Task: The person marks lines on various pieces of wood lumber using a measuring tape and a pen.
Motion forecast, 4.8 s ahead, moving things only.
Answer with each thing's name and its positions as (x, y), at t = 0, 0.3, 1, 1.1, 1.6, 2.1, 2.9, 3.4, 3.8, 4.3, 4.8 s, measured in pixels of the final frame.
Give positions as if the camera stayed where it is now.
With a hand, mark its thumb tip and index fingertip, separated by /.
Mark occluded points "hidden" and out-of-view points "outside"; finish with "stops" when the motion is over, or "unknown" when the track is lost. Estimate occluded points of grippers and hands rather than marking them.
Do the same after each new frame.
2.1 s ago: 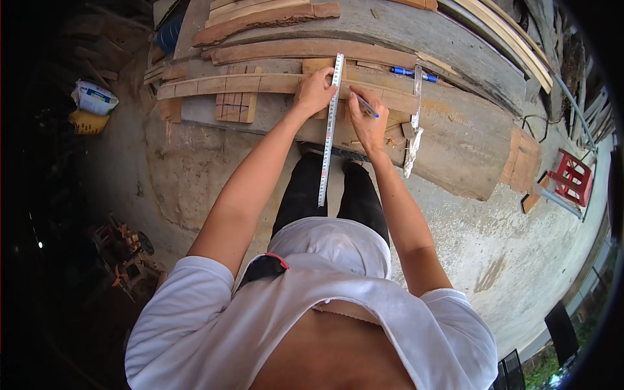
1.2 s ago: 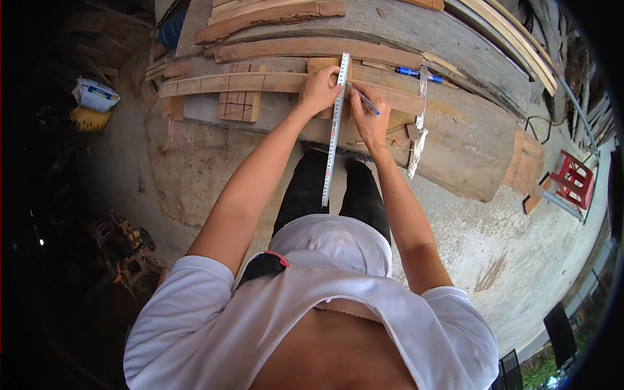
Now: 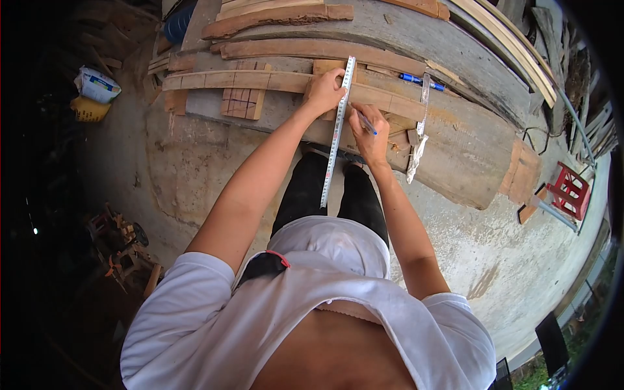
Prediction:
white measuring tape strip: (337, 132) (337, 132) (337, 132) (338, 132) (338, 132) (338, 132) (377, 138) stops
blue ballpoint pen: (366, 121) (370, 111) (371, 108) (368, 117) (372, 100) (380, 131) (413, 125) (407, 123) (406, 129) (405, 135) (404, 136)
left hand: (345, 90)/(344, 74) (345, 90)/(344, 74) (345, 90)/(344, 74) (344, 89)/(344, 73) (345, 91)/(344, 75) (348, 91)/(346, 74) (386, 96)/(385, 80) stops
right hand: (355, 110)/(355, 104) (357, 105)/(357, 102) (358, 97)/(357, 93) (355, 106)/(356, 101) (359, 90)/(359, 86) (366, 121)/(365, 116) (404, 115)/(406, 108) (400, 113)/(400, 106) (398, 117)/(399, 110) (397, 123)/(398, 117) (397, 125)/(398, 118)

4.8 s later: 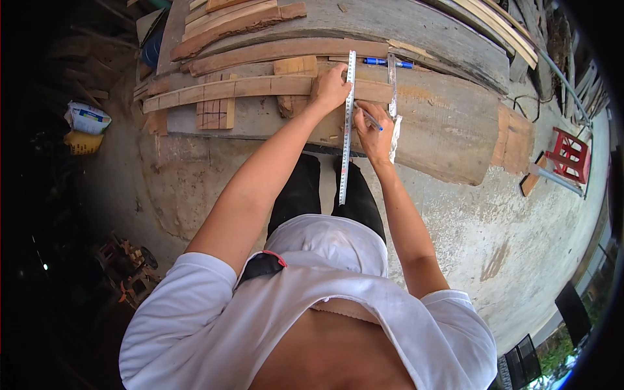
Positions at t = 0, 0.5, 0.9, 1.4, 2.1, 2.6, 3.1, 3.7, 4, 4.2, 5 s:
white measuring tape strip: (347, 127) (348, 127) (347, 127) (348, 128) (349, 127) (357, 115) (306, 117) (251, 43) (266, 63) stops
blue ballpoint pen: (371, 118) (371, 115) (371, 97) (372, 99) (373, 97) (373, 143) (324, 134) (248, 58) (248, 91) (239, 101) (262, 69)
long wooden slat with marked lines: (271, 86) (271, 86) (271, 86) (271, 86) (271, 86) (271, 86) (271, 86) (271, 86) (271, 86) (273, 91) (273, 72)
left hand: (349, 83)/(348, 68) (349, 83)/(347, 67) (349, 84)/(347, 68) (350, 83)/(348, 69) (349, 83)/(346, 68) (345, 74)/(337, 60) (250, 112)/(250, 112) (200, 122)/(201, 117) (179, 112)/(181, 112) (164, 100)/(176, 105) (177, 128)/(181, 124)
right hand: (361, 108)/(362, 102) (361, 106)/(361, 99) (360, 88)/(360, 83) (361, 89)/(362, 84) (361, 89)/(361, 84) (361, 132)/(365, 121) (316, 131)/(314, 117) (240, 56)/(235, 41) (241, 97)/(240, 76) (235, 97)/(232, 87) (254, 69)/(251, 62)

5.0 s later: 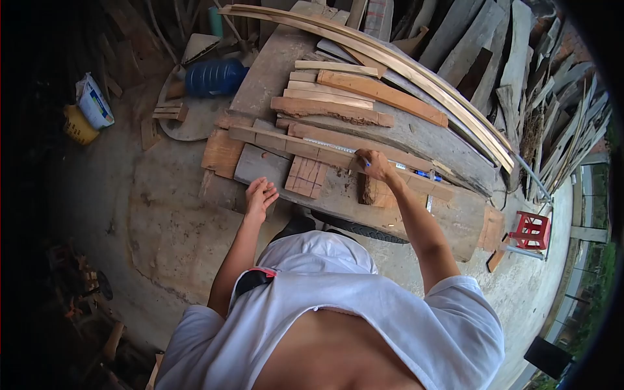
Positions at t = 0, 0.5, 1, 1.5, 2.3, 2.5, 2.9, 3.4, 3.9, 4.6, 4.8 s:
blue ballpoint pen: (367, 162) (373, 170) (364, 192) (376, 209) (336, 93) (337, 83) (338, 81) (354, 136) (351, 214) (387, 188) (384, 188)
wide curved orange-brown plank: (385, 94) (385, 94) (385, 94) (385, 94) (385, 94) (386, 98) (386, 101) (383, 129) (373, 169) (366, 173) (366, 173)
left hand: (264, 179)/(265, 177) (270, 210)/(269, 207) (294, 203)/(292, 199) (300, 207)/(299, 203) (252, 164)/(252, 161) (242, 155)/(245, 156) (242, 151)/(244, 153) (272, 148)/(278, 155) (327, 190)/(324, 189) (310, 195)/(309, 190) (309, 194)/(308, 189)
right hand: (362, 160)/(357, 152) (365, 159)/(366, 153) (361, 194)/(365, 188) (377, 213)/(378, 212) (340, 95)/(343, 84) (346, 89)/(347, 71) (345, 86)/(345, 76) (356, 138)/(364, 111) (359, 210)/(354, 187) (378, 184)/(370, 187) (374, 180)/(369, 185)

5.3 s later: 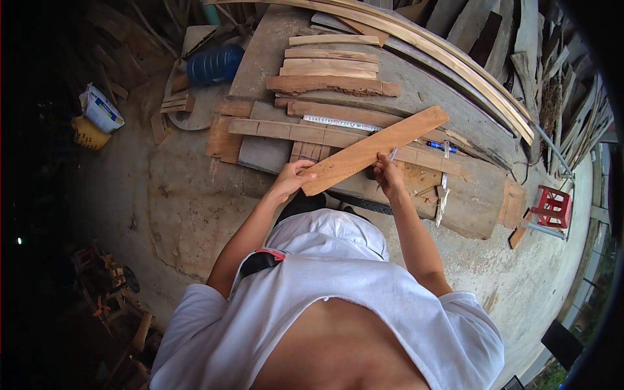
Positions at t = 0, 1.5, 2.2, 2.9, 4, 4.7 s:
blue ballpoint pen: (391, 159) (364, 154) (358, 144) stops
wide curved orange-brown plank: (376, 147) (356, 133) (359, 130) (350, 121) (346, 124) (351, 128)
left hand: (316, 176)/(315, 165) (277, 156)/(283, 129) (276, 152)/(283, 128) (285, 140)/(284, 140) (287, 146)/(284, 142) (285, 154)/(286, 140)
right hand: (379, 153)/(377, 156) (358, 156)/(354, 161) (345, 147)/(344, 151) (349, 144)/(345, 146) (349, 145)/(344, 146) (359, 130)/(349, 136)

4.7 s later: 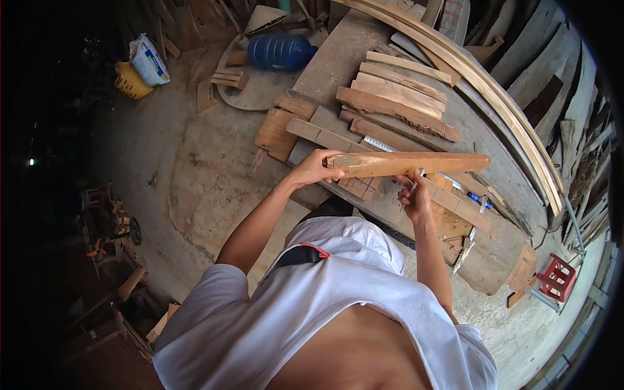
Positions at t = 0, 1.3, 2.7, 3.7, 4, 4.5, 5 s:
blue ballpoint pen: (416, 182) (414, 201) (429, 211) (432, 231) (435, 220) (433, 222) (430, 218)
bunch of short pale wooden slats: (402, 84) (402, 84) (405, 86) (410, 90) (411, 89) (406, 99) (410, 99)
left hand: (344, 175)/(347, 160) (365, 93)/(351, 75) (363, 88)/(365, 69) (393, 103)/(402, 67) (386, 100)/(407, 68) (392, 94)/(395, 78) (388, 101)/(390, 82)
right hand: (417, 170)/(406, 172) (412, 191)/(406, 188) (423, 205)/(417, 204) (428, 226)/(425, 224) (430, 215)/(426, 214) (429, 218)/(424, 217) (425, 214)/(421, 214)

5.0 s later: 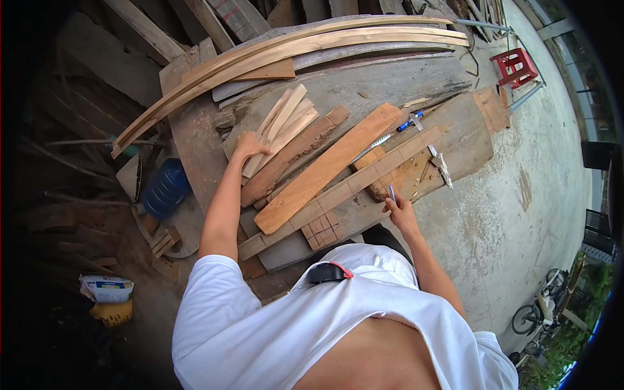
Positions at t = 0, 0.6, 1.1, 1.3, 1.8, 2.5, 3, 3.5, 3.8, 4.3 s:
white measuring tape strip: (371, 147) (371, 147) (371, 147) (371, 147) (371, 147) (362, 153) (367, 149) (359, 150) (366, 150) (423, 132)
blue ballpoint pen: (393, 196) (403, 191) (399, 184) (402, 157) (387, 136) (388, 132) (422, 121) (386, 127) (403, 121) (497, 107)
bunch of short pale wooden slats: (279, 128) (280, 128) (310, 180) (311, 183) (313, 181) (307, 182) (307, 184) (303, 183) (303, 185) (300, 188)
left hand: (269, 153)/(252, 134) (270, 154)/(260, 139) (303, 207)/(293, 189) (303, 211)/(285, 186) (297, 212)/(284, 187) (294, 207)/(282, 191) (293, 214)/(280, 193) (282, 207)/(272, 190) (271, 216)/(259, 201) (282, 238)/(271, 236)
right hand: (386, 199)/(384, 200) (398, 194)/(395, 193) (393, 188)/(391, 189) (403, 160)/(402, 156) (387, 141)/(393, 134) (389, 138)/(388, 141) (414, 126)/(411, 130) (380, 132)/(388, 130) (389, 129)/(389, 131) (484, 98)/(489, 104)

